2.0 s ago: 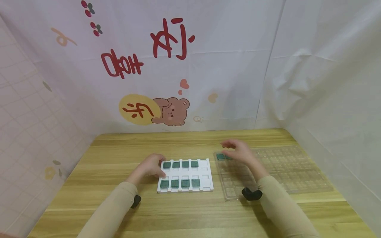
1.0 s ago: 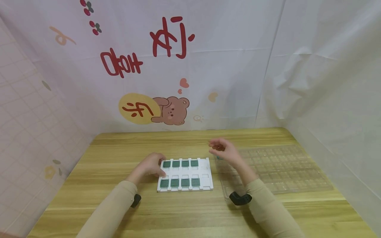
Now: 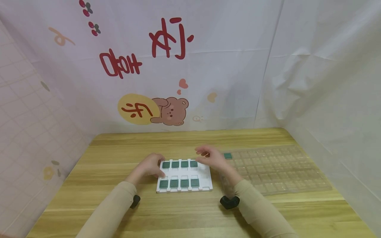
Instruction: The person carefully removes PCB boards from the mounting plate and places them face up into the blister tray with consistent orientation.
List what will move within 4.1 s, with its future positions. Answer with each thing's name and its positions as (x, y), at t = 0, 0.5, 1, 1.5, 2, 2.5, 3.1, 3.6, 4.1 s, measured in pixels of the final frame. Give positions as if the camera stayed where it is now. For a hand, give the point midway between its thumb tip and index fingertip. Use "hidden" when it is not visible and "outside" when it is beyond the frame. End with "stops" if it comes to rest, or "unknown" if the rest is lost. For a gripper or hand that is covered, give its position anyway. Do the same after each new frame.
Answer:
right hand: (196, 155) (193, 160) (192, 164) (192, 165) (193, 166) (193, 165) (193, 165) stops

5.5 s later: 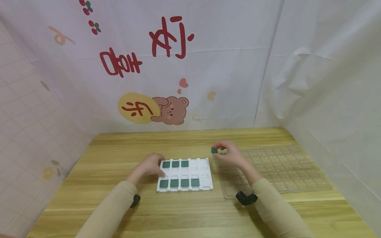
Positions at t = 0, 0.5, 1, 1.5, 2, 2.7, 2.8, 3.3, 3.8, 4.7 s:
small green square PCB: (214, 151) (228, 148) (234, 148) (235, 149) (236, 151) (237, 153) stops
right hand: (214, 153) (228, 150) (234, 150) (236, 151) (237, 152) (237, 155) (237, 155) (238, 155) (237, 156) (236, 151)

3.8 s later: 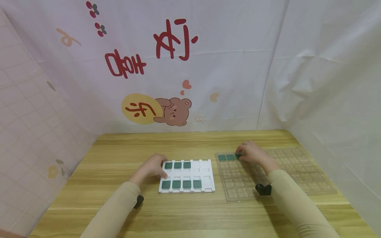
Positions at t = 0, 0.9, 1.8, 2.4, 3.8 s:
right hand: (240, 157) (238, 152) (228, 151) (220, 160) (198, 182)

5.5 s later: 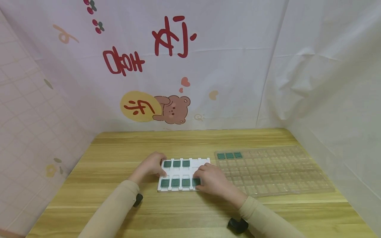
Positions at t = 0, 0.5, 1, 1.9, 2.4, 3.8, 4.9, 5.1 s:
small green square PCB: (196, 182) (196, 182) (197, 182) (196, 182) (196, 182) (209, 165) (221, 156) (221, 156)
right hand: (195, 185) (196, 185) (196, 185) (196, 184) (196, 184) (208, 167) (221, 158) (222, 158)

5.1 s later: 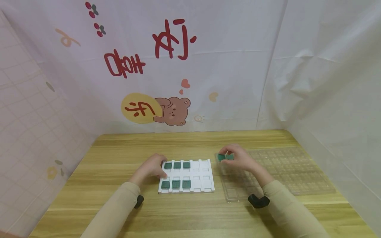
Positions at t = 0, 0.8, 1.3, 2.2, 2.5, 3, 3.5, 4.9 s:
small green square PCB: (221, 157) (222, 160) (223, 163) (223, 163) stops
right hand: (222, 159) (224, 162) (224, 164) (224, 165) (224, 165) (224, 165) (223, 162) (211, 157)

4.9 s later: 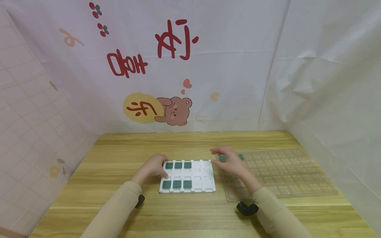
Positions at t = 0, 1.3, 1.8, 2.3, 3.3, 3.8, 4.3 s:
right hand: (212, 157) (191, 161) (187, 164) stops

